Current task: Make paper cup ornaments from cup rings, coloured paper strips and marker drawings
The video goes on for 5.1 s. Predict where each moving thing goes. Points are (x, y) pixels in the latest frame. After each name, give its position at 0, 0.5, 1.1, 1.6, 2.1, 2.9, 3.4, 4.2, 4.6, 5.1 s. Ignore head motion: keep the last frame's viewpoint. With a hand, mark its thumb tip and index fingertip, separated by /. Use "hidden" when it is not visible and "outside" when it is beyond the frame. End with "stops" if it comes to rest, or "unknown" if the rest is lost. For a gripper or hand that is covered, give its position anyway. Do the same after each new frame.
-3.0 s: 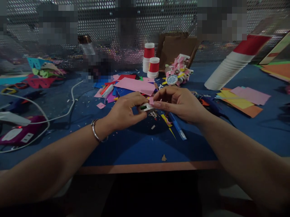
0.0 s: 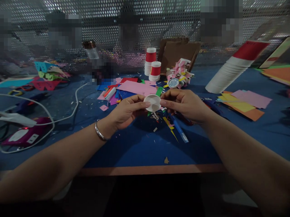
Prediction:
white paper cup base ornament with coloured tabs: (153, 103) (154, 104) (150, 94) (152, 96) (149, 113) (151, 122) (148, 122) stops
blue marker pen: (180, 130) (180, 130) (180, 130) (180, 130) (180, 130) (180, 130) (180, 130) (166, 133) (164, 125) (168, 117)
left hand: (153, 104)/(148, 103) (153, 102)/(146, 103) (150, 99)/(138, 97) (151, 100)/(140, 98) (149, 104)/(145, 96) (151, 121)/(149, 109) (152, 115)/(147, 105) (150, 134)/(151, 118) stops
right hand: (156, 104)/(160, 104) (158, 104)/(162, 103) (154, 108)/(158, 105) (151, 113)/(160, 113) (156, 114)/(166, 115) (161, 117)/(168, 119) (175, 116)/(170, 118) (175, 122)/(172, 123) (176, 121)/(177, 121) (160, 113)/(164, 112)

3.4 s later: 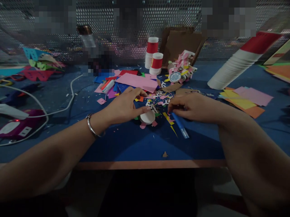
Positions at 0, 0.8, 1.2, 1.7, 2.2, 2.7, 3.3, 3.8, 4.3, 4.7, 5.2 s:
white paper cup base ornament with coloured tabs: (148, 116) (148, 117) (148, 117) (147, 117) (148, 117) (149, 93) (149, 102) (148, 99) (150, 109) (152, 116) (152, 119)
blue marker pen: (180, 125) (167, 128) (165, 119) (173, 109) (159, 111) (175, 85) (189, 91) (176, 97) (191, 88) (186, 96) (166, 113)
left hand: (152, 109)/(147, 99) (149, 128)/(151, 113) (148, 128)/(151, 113) (148, 128)/(151, 113) (146, 127)/(150, 112) (143, 98)/(151, 85) (149, 115)/(150, 98) (151, 111)/(149, 94) unknown
right hand: (175, 110)/(170, 113) (175, 117)/(172, 118) (176, 116)/(177, 116) (161, 107)/(165, 105) (153, 110)/(156, 107) (172, 89)/(167, 79) (175, 81)/(170, 79) (157, 100)/(163, 91) (175, 82)/(176, 81) (173, 83)/(168, 85) (159, 102)/(167, 106)

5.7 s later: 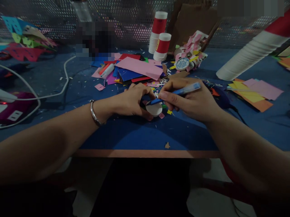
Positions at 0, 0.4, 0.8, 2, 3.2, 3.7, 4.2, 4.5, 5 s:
blue marker pen: (176, 93) (176, 96) (177, 95) (176, 89) (180, 86) (172, 91) (176, 90) (176, 92) (175, 93)
right hand: (155, 96)/(164, 101) (156, 97)/(165, 105) (157, 95)/(164, 104) (155, 88)/(165, 101) (160, 83)/(169, 96) (152, 89)/(165, 102) (155, 89)/(164, 99) (153, 91)/(166, 102) (152, 93)/(165, 104)

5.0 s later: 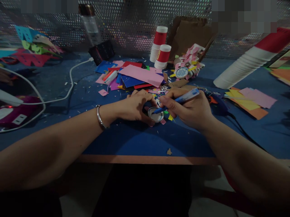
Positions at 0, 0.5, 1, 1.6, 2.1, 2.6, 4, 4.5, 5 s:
blue marker pen: (177, 101) (180, 100) (182, 98) (180, 98) (176, 102) (177, 100) (180, 100) (183, 100) (177, 100)
right hand: (155, 101)/(167, 111) (160, 98)/(166, 109) (162, 94)/(172, 108) (160, 93)/(170, 107) (157, 99)/(165, 110) (158, 98)/(163, 108) (162, 96)/(167, 109) (165, 94)/(172, 108) (157, 97)/(166, 108)

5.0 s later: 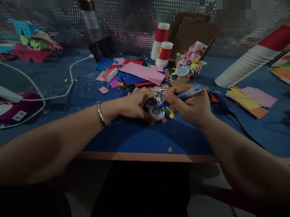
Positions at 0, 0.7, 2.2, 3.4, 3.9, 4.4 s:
right hand: (158, 94)/(167, 105) (162, 91)/(169, 105) (167, 90)/(175, 106) (162, 96)/(167, 107) (160, 93)/(165, 106) (159, 97)/(169, 111)

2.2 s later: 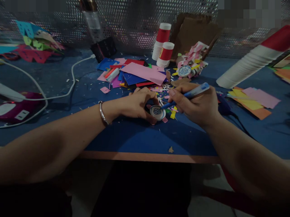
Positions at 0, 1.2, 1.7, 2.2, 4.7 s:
blue marker pen: (186, 96) (181, 99) (181, 99) (181, 101) (189, 97)
right hand: (169, 90)/(177, 106) (164, 96)/(169, 107) (162, 93)/(167, 106) (161, 96)/(171, 111) (170, 92)/(180, 108)

